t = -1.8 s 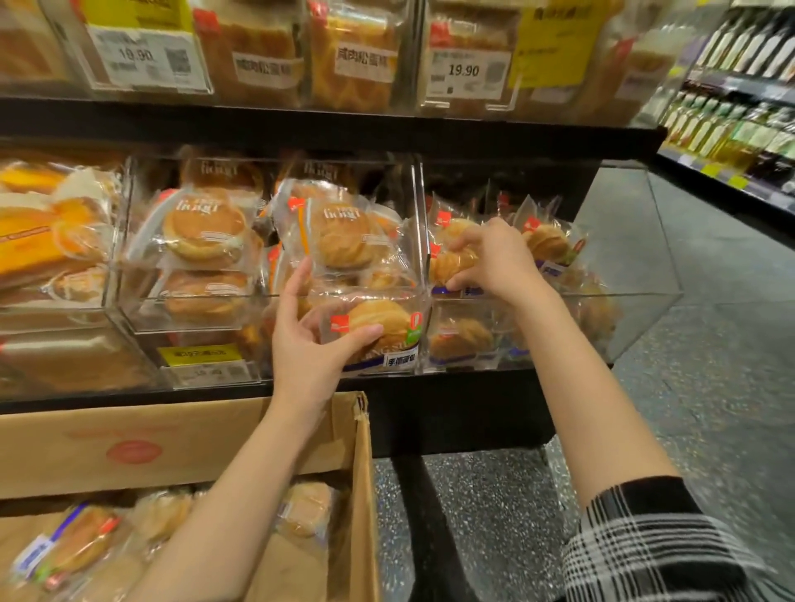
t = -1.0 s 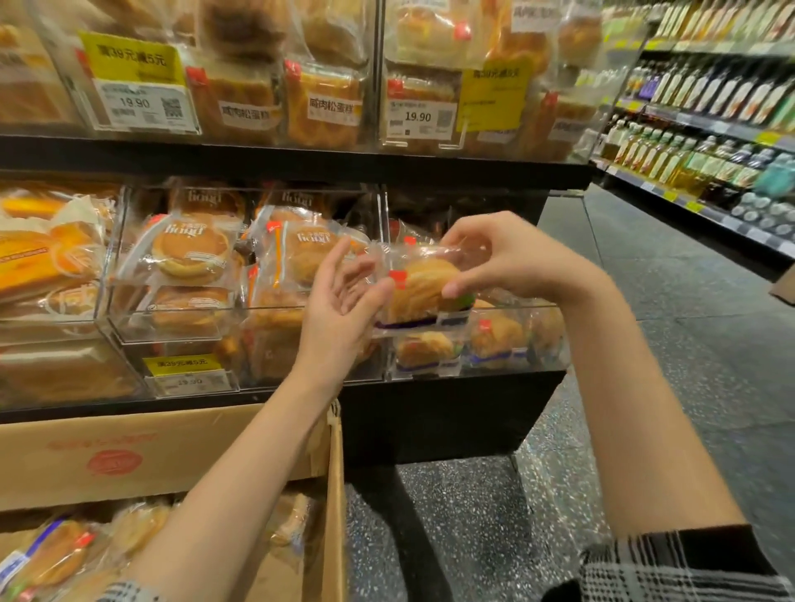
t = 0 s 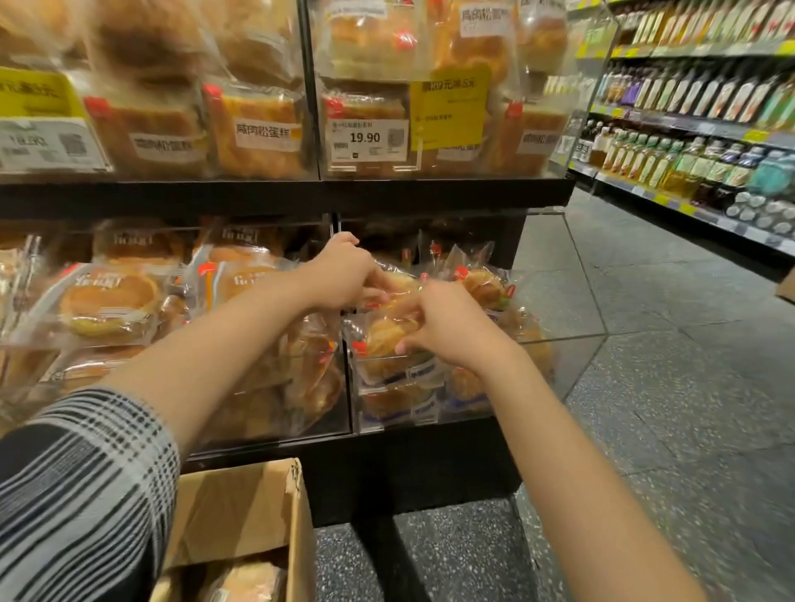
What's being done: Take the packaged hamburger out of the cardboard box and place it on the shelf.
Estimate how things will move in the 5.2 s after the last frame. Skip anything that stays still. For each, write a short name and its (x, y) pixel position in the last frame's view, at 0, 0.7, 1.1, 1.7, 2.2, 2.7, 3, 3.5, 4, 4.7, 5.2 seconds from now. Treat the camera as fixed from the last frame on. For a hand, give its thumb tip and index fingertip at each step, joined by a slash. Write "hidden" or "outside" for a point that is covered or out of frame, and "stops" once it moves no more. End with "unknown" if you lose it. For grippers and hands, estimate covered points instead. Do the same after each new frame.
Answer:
packaged bun with blue stripe: (478, 285) (465, 288) (463, 282) (469, 283) stops
packaged bun with blue stripe: (248, 583) (248, 583) (248, 583) (248, 583) (248, 583) (248, 583) (214, 601) outside outside outside outside
left hand: (391, 289)/(397, 281) (442, 291)/(417, 255) (443, 289)/(421, 253) (265, 340)/(287, 332) outside outside outside outside outside outside outside/(59, 539)
right hand: (393, 345)/(383, 307) (465, 287)/(472, 258) (461, 302)/(466, 247) (343, 300)/(309, 310) (110, 571)/(118, 562) outside/(237, 588) outside/(215, 580) outside outside outside outside/(191, 577)

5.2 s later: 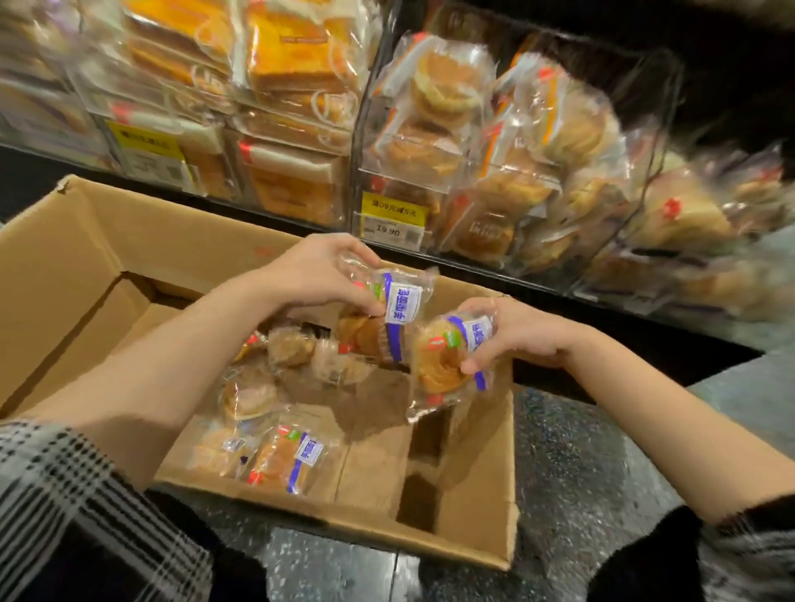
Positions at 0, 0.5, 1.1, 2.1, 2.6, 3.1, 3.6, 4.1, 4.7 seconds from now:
packaged bun with blue stripe: (379, 323) (525, 235) (757, 191) outside outside (785, 244) (771, 243) stops
packaged bun with blue stripe: (450, 355) (610, 258) outside (726, 240) (723, 231) (720, 223) stops
left hand: (385, 311)/(383, 267) (540, 184)/(544, 187) outside outside outside outside outside (776, 186)/(784, 187) (346, 316)/(341, 302)
right hand: (464, 377)/(444, 339) (693, 252)/(611, 233) outside outside outside outside outside outside (408, 300)/(403, 309)

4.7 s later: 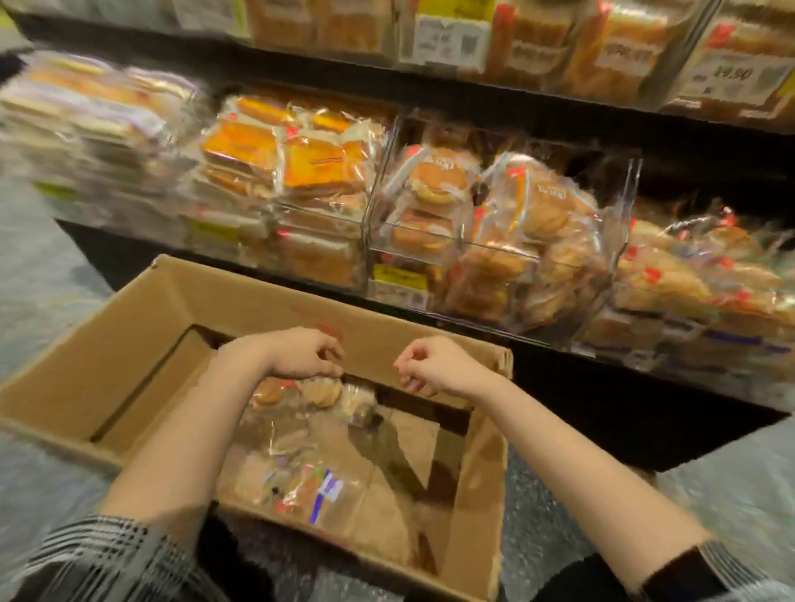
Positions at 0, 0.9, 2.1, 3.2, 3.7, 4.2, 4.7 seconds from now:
packaged bun with blue stripe: (311, 493) (283, 488) (158, 408) (333, 340) (573, 324) (773, 181) (736, 194)
packaged bun with blue stripe: (286, 434) (286, 434) (275, 434) (412, 349) (638, 318) outside outside
left hand: (345, 373)/(345, 360) (218, 415)/(220, 403) (182, 407)/(164, 395) (350, 361)/(336, 333) (549, 360)/(545, 305) (722, 242)/(690, 172) (697, 226)/(684, 184)
right hand: (398, 359)/(394, 366) (287, 508)/(306, 486) (275, 452)/(249, 404) (397, 350)/(394, 349) (606, 339)/(646, 300) outside outside

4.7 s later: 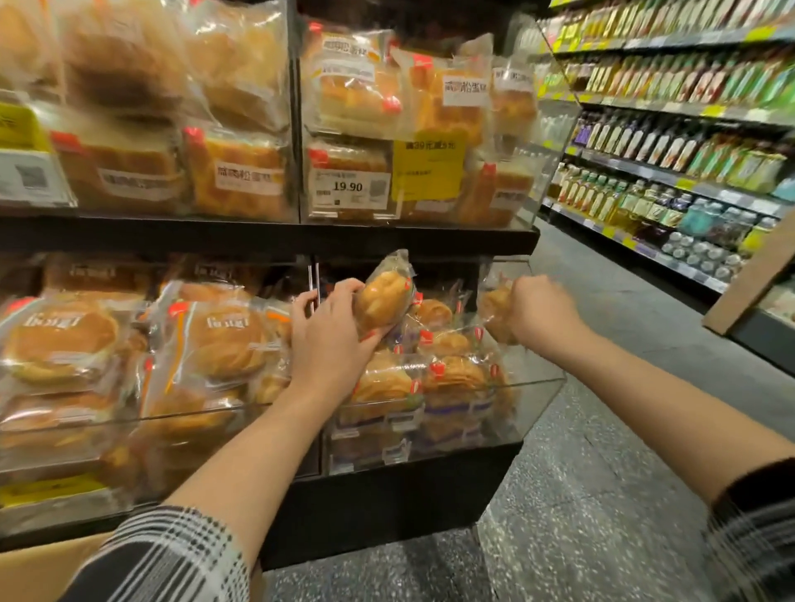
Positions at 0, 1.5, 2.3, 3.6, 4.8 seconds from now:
packaged bun with blue stripe: (384, 298) (378, 326) (371, 339) (340, 352) (340, 352)
packaged bun with blue stripe: (502, 308) (471, 267) (507, 329) (481, 351) hidden
left hand: (385, 319)/(362, 281) (407, 346)/(385, 294) (404, 341)/(386, 345) (149, 507)/(193, 484) outside
right hand: (510, 303)/(516, 309) (465, 273)/(499, 250) (507, 303)/(498, 265) (247, 452)/(222, 456) outside

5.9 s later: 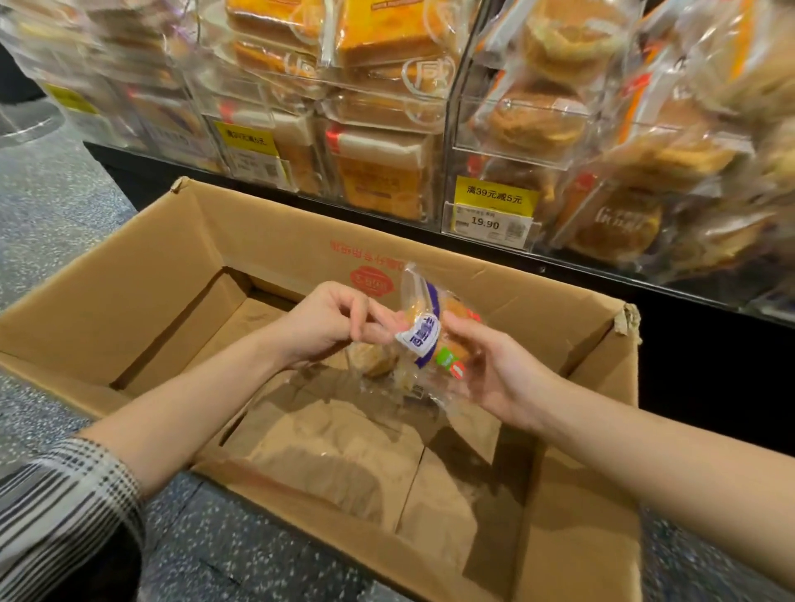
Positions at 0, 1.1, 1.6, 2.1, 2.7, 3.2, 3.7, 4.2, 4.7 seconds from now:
packaged bun with blue stripe: (441, 335) (499, 385) (501, 394) (492, 361) outside outside outside outside hidden
packaged bun with blue stripe: hidden (421, 399) (392, 401) (398, 365) (667, 158) outside outside outside outside
left hand: (397, 353)/(371, 340) (413, 411)/(448, 388) (403, 386)/(388, 345) (397, 380)/(398, 357) (671, 102)/(651, 147) outside outside/(787, 81) outside/(794, 81) outside
right hand: (436, 321)/(421, 325) (489, 387)/(480, 334) (490, 398)/(483, 346) (478, 373)/(487, 320) outside outside outside outside outside

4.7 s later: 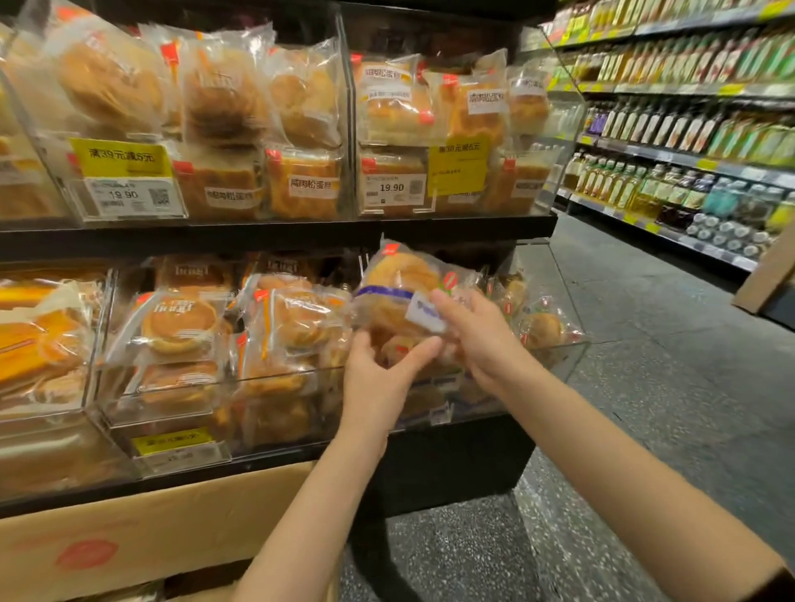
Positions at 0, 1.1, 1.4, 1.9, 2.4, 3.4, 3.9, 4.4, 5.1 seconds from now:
packaged bun with blue stripe: (405, 295) (465, 275) (470, 275) (483, 277) hidden hidden hidden hidden hidden
left hand: (443, 340)/(397, 310) (413, 334)/(404, 318) (417, 333)/(410, 313) (325, 382)/(339, 357) outside outside (150, 594)/(189, 574) outside outside
right hand: (432, 293)/(430, 294) (457, 283)/(456, 255) (470, 289)/(468, 249) (383, 351)/(369, 336) (184, 597)/(173, 598) outside outside/(163, 594) outside/(201, 598) outside

